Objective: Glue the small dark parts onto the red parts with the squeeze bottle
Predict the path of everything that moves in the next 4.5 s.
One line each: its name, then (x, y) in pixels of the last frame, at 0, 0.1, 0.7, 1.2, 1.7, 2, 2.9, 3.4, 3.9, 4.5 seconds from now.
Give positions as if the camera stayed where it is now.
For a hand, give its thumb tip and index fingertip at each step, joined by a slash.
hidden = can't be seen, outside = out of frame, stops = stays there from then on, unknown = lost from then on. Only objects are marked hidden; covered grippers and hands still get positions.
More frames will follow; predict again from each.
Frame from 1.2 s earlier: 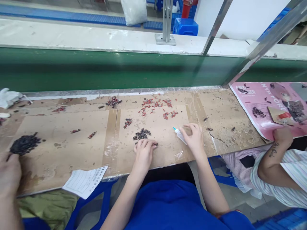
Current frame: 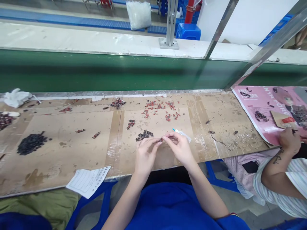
small squeeze glue bottle with teal tip: (184, 136) (184, 136) (184, 136) (184, 136) (183, 136) (186, 135) (178, 139) stops
small dark part: (161, 139) (162, 140) (163, 143) (163, 144) (133, 127) hidden hidden hidden hidden hidden
small red part: (163, 138) (163, 139) (164, 143) (164, 143) (133, 127) hidden hidden hidden hidden hidden
left hand: (160, 142)/(161, 141) (160, 142)/(161, 142) (163, 146)/(164, 144) (159, 145)/(160, 144) (135, 129)/(137, 126) (152, 136)/(156, 137) (158, 144)/(161, 143) stops
right hand: (162, 137)/(163, 139) (162, 138)/(163, 139) (165, 143)/(164, 144) (167, 143)/(168, 138) (180, 139)/(181, 133) (183, 139)/(184, 135) (175, 139)/(175, 141) stops

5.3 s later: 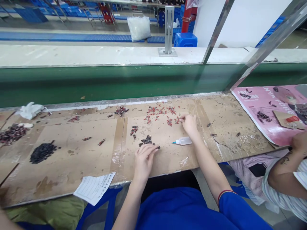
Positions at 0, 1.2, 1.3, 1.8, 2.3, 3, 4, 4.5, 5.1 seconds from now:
small squeeze glue bottle with teal tip: (184, 141) (184, 141) (184, 141) (184, 141) (185, 139) (180, 141) (169, 140) (168, 140) (178, 138)
small dark part: (159, 147) (161, 143) (160, 144) (161, 144) (134, 131) hidden hidden hidden hidden
small red part: (179, 118) (162, 142) (162, 143) (162, 144) (134, 131) hidden hidden hidden hidden
left hand: (155, 148)/(159, 147) (162, 145)/(160, 144) (162, 147)/(160, 144) (161, 147)/(161, 146) (135, 134)/(136, 130) (154, 147)/(155, 148) unknown
right hand: (179, 118)/(179, 120) (163, 143)/(161, 144) (163, 144)/(161, 145) (163, 146)/(159, 146) (183, 142)/(183, 136) (179, 138)/(180, 142) (170, 139)/(170, 142) (169, 139)/(169, 143) (179, 134)/(182, 129)

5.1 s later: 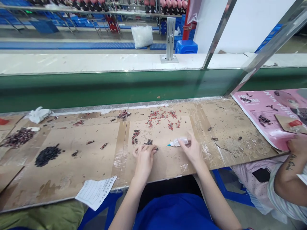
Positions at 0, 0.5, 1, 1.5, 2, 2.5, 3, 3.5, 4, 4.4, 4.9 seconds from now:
small squeeze glue bottle with teal tip: (179, 142) (180, 141) (180, 141) (180, 141) (180, 141) (180, 141) (190, 140) (183, 143) (180, 147) stops
small dark part: (157, 148) (157, 149) (162, 145) (162, 147) (163, 149) (137, 134) hidden hidden hidden hidden hidden
small red part: hidden (178, 124) (164, 142) (162, 146) (164, 149) (137, 134) hidden hidden hidden hidden hidden
left hand: (153, 150)/(158, 149) (153, 150)/(156, 150) (161, 148)/(162, 147) (161, 150)/(163, 149) (162, 151)/(164, 150) (138, 135)/(139, 134) (146, 139)/(150, 142) (163, 151)/(165, 153) (163, 153)/(165, 150) (163, 153)/(164, 152) (164, 150)/(162, 152)
right hand: (179, 139)/(183, 133) (176, 125)/(175, 128) (164, 142)/(165, 143) (163, 147)/(163, 147) (163, 150)/(165, 148) (181, 144)/(179, 136) (193, 137)/(191, 138) (182, 141)/(185, 147) (178, 145)/(178, 149) stops

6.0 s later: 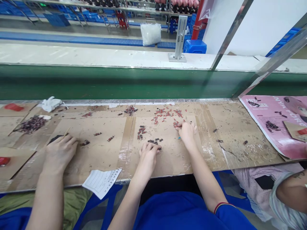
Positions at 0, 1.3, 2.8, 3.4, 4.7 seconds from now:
small squeeze glue bottle with teal tip: (180, 136) (180, 136) (180, 136) (180, 136) (191, 143)
small dark part: (160, 149) (165, 142) (166, 145) (143, 132) hidden
small red part: (177, 125) (166, 141) (168, 145) (143, 132) hidden
left hand: (156, 150)/(162, 149) (162, 142)/(165, 143) (166, 147)/(167, 144) (143, 135)/(145, 132) (165, 147)/(167, 144)
right hand: (176, 128)/(177, 129) (166, 142)/(165, 143) (170, 146)/(167, 147) (194, 133)/(203, 132) (189, 139)/(190, 144)

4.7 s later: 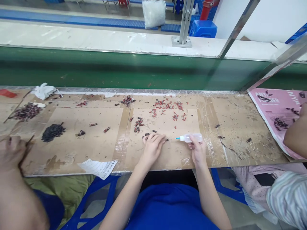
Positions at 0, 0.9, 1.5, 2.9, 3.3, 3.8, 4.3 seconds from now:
small squeeze glue bottle with teal tip: (191, 138) (183, 138) (182, 138) (189, 131) stops
small dark part: (166, 140) (167, 140) (167, 139) (159, 137) (162, 137) (163, 140) (164, 142)
small red part: hidden hidden hidden (175, 122) (164, 136) (164, 139) (165, 141)
left hand: (163, 141)/(166, 138) (165, 141)/(166, 139) (165, 141)/(166, 140) (158, 139)/(160, 138) (160, 140)/(162, 138) (163, 142)/(164, 141) (166, 143)/(166, 142)
right hand: (189, 135)/(190, 139) (180, 136)/(180, 139) (179, 136)/(180, 140) (174, 126)/(172, 126) (169, 135)/(164, 138) (168, 140)/(162, 140) (171, 141)/(163, 144)

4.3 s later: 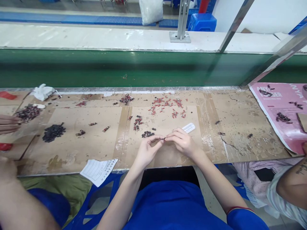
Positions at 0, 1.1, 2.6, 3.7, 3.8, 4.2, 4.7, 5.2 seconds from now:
small squeeze glue bottle with teal tip: (189, 128) (186, 130) (185, 137) (186, 138) (188, 136) (189, 125) (183, 131) (183, 131)
small dark part: hidden (160, 131) (169, 139) (169, 139) (169, 139) (169, 139) (160, 137) (162, 133)
left hand: (165, 140)/(165, 139) (159, 132)/(162, 133) (167, 141)/(167, 139) (166, 141)/(167, 139) (166, 140)/(168, 138) (164, 139)/(168, 141) (157, 139)/(160, 138) (160, 135)/(163, 134)
right hand: (171, 138)/(163, 142) (182, 130)/(185, 126) (181, 135)/(182, 138) (184, 135)/(184, 137) (186, 134)/(187, 135) (187, 119)/(188, 118) (174, 115)/(175, 118) (174, 119)/(174, 121)

